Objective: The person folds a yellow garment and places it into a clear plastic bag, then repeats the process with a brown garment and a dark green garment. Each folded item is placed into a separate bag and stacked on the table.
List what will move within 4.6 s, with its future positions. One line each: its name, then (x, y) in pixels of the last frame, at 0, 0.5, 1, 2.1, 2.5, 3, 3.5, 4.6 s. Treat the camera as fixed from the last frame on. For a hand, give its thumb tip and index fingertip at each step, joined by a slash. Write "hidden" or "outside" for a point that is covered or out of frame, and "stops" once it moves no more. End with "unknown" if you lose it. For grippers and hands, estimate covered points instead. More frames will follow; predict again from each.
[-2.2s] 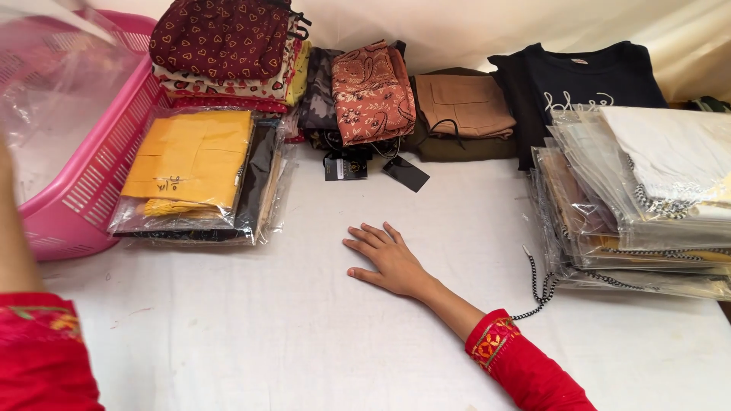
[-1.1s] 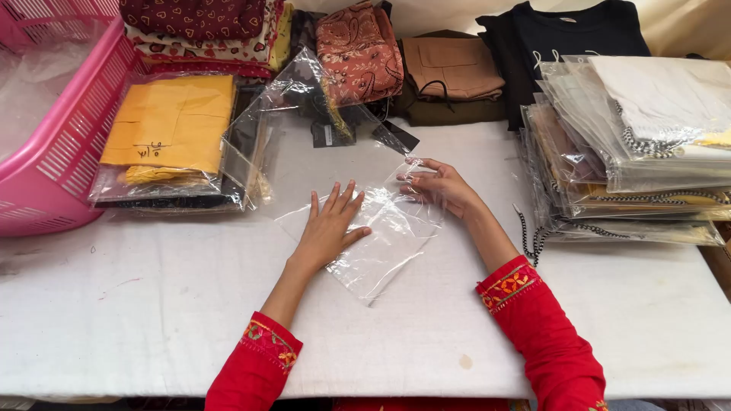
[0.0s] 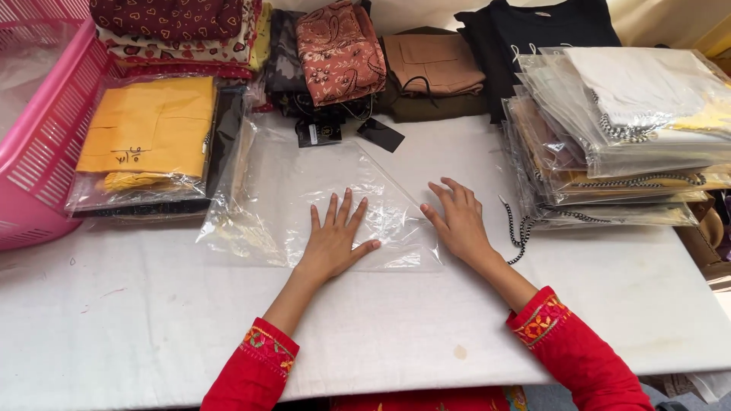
clear plastic bag: (320, 200) (312, 203) (328, 196) (332, 222) (331, 220) (325, 219) stops
folded brown garment: (434, 64) (434, 64) (434, 64) (434, 64) (434, 64) (432, 62) (426, 95) (399, 215)
left hand: (379, 242)/(363, 198) (384, 243)/(357, 184) (377, 238)/(355, 206) (412, 237)/(397, 197) (415, 240)/(399, 199) (412, 241)/(398, 203) (413, 236)/(406, 205) (361, 230)/(337, 202)
right hand: (422, 211)/(424, 196) (410, 227)/(404, 205) (414, 229)/(413, 198) (421, 240)/(415, 211) (421, 104)/(420, 78) (438, 84)/(433, 69) (459, 117)/(474, 89) (388, 190)/(403, 161)

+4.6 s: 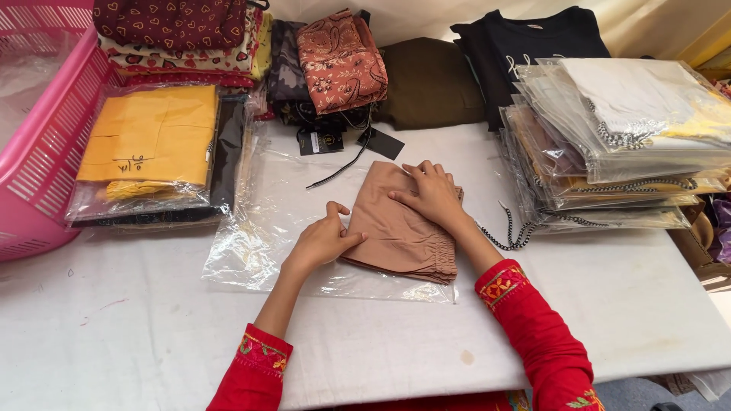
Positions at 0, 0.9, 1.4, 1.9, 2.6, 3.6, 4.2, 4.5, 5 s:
clear plastic bag: (331, 225) (331, 225) (329, 225) (327, 219) (327, 229) (352, 237) (345, 235) (345, 229) (369, 255)
folded brown garment: (402, 225) (403, 235) (454, 187) (460, 222) (421, 227) (419, 242) (368, 233) (352, 227) (379, 248)
left hand: (365, 239)/(340, 212) (372, 211)/(348, 194) (412, 254)/(414, 232) (369, 212)/(376, 214) (367, 207)/(363, 183) (431, 274)/(423, 221) (406, 245)/(411, 221) (425, 261)/(413, 212) (446, 296)/(446, 239)
right hand: (391, 200)/(405, 171) (378, 252)/(392, 175) (452, 191)/(473, 119) (458, 220)/(459, 188) (415, 270)/(400, 234) (440, 279)/(425, 234) (398, 270)/(395, 243) (384, 263)/(376, 223) (438, 292)/(428, 258)

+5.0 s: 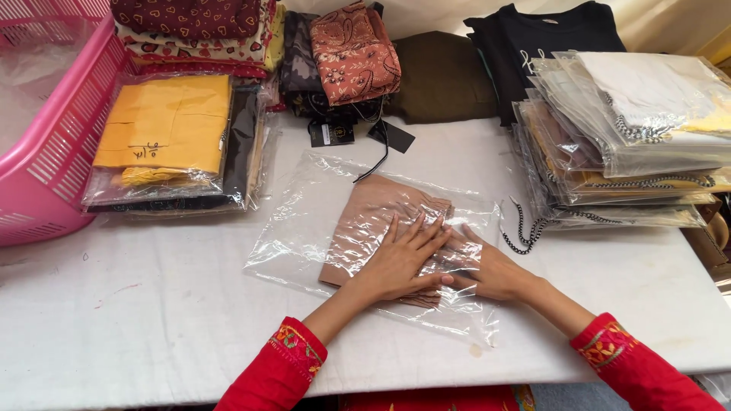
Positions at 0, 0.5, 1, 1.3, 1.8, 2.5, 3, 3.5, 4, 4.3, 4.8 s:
clear plastic bag: (375, 243) (364, 240) (363, 238) (364, 240) (356, 240) (412, 226) (398, 203) (404, 207) (401, 205) (397, 203) (397, 210)
folded brown garment: (385, 237) (333, 221) (310, 215) (310, 216) (308, 212) (399, 192) (401, 198) (401, 202) (400, 201) (397, 200) (397, 207)
left hand: (451, 284)/(452, 228) (457, 288)/(460, 234) (414, 227)/(419, 201) (425, 235)/(417, 200) (452, 312)/(448, 254) (387, 332)/(394, 301) (337, 268)/(337, 252) (340, 265)/(335, 267) (390, 243)/(389, 219) (394, 223)/(390, 195) (387, 223)/(375, 186)
right hand: (443, 282)/(433, 249) (398, 264)/(387, 230) (389, 255)/(380, 223) (406, 280)/(400, 249) (420, 219)/(405, 201) (476, 272)/(468, 247) (476, 226)/(470, 228) (478, 220)/(475, 216) (472, 219)/(470, 214) (448, 208)/(440, 173) (429, 196)/(428, 170)

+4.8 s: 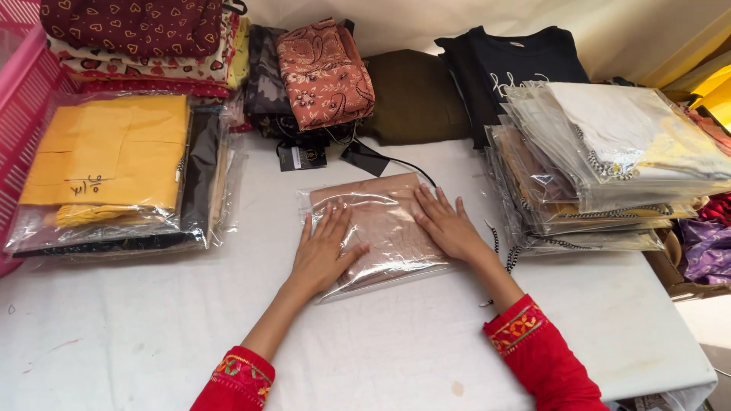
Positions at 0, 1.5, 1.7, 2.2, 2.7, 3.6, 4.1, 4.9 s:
clear plastic bag: (377, 234) (381, 217) (382, 243) (378, 242) (376, 243) (364, 232) (324, 207) (109, 161)
folded brown garment: (377, 231) (384, 215) (382, 242) (378, 242) (379, 243) (367, 233) (332, 209) (111, 150)
left hand: (368, 250)/(353, 209) (299, 233)/(313, 225) (297, 252)/(320, 248) (373, 276)/(355, 214) (367, 285)/(349, 212) (314, 223)/(295, 202) (262, 195)/(248, 164) (112, 123)/(26, 102)
right hand: (409, 220)/(407, 191) (454, 210)/(451, 199) (460, 236)/(432, 233) (379, 251)/(377, 204) (389, 241)/(386, 195) (432, 215)/(434, 196) (431, 207)/(424, 193) (426, 209)/(418, 202)

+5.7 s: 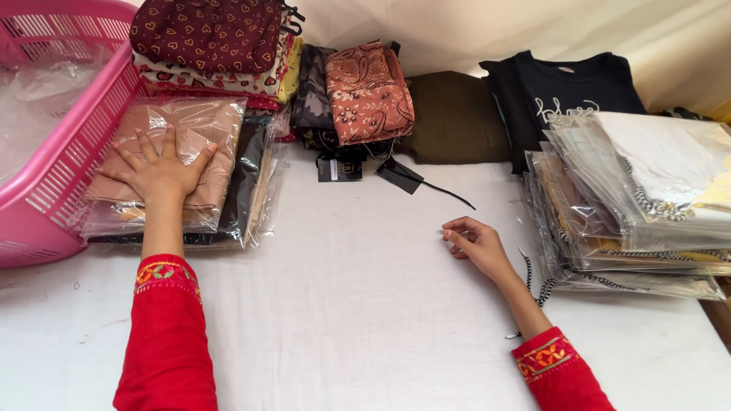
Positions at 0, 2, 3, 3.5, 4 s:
clear plastic bag: (169, 166) (155, 172) stops
left hand: (214, 149)/(169, 125) outside (457, 366)/(461, 315) (407, 350)/(406, 284) (392, 333)/(403, 274)
right hand: (447, 235)/(443, 231) (435, 247)/(437, 249) (445, 246)/(471, 208) (435, 261)/(447, 252) (448, 298)/(450, 287)

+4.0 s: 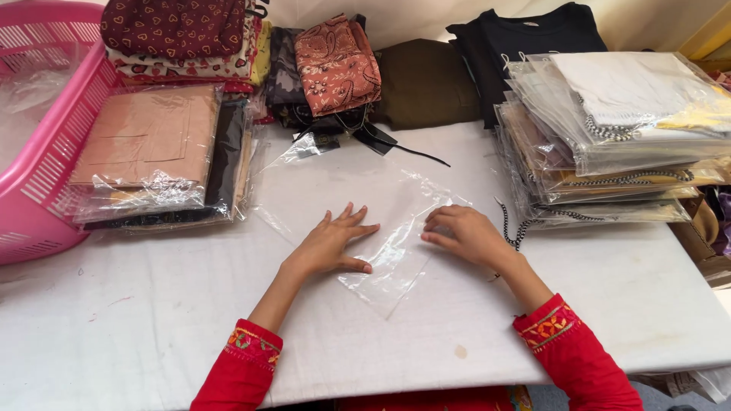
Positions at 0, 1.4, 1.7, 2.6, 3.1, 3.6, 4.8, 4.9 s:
clear plastic bag: (360, 223) (336, 241) (332, 243) (334, 244) (327, 245) (328, 245) (337, 261) (338, 263)
folded dark green garment: (426, 86) (426, 86) (426, 86) (415, 49) (438, 48) (434, 96) (417, 77) (393, 107)
folded dark grey garment: hidden hidden hidden (399, 60) (413, 54) hidden hidden hidden
left hand: (375, 274)/(382, 224) (398, 259)/(393, 217) (401, 256)/(395, 217) (402, 261)/(393, 222) (399, 258)/(392, 220) (379, 248)/(393, 216) (411, 284)/(427, 270) (411, 283)/(424, 270)
right hand: (423, 238)/(426, 231) (422, 230)/(419, 216) (417, 143)/(415, 121) (423, 67)/(427, 42) (445, 21)/(457, 2) (399, 97)/(397, 72) outside (444, 19)/(436, 24)

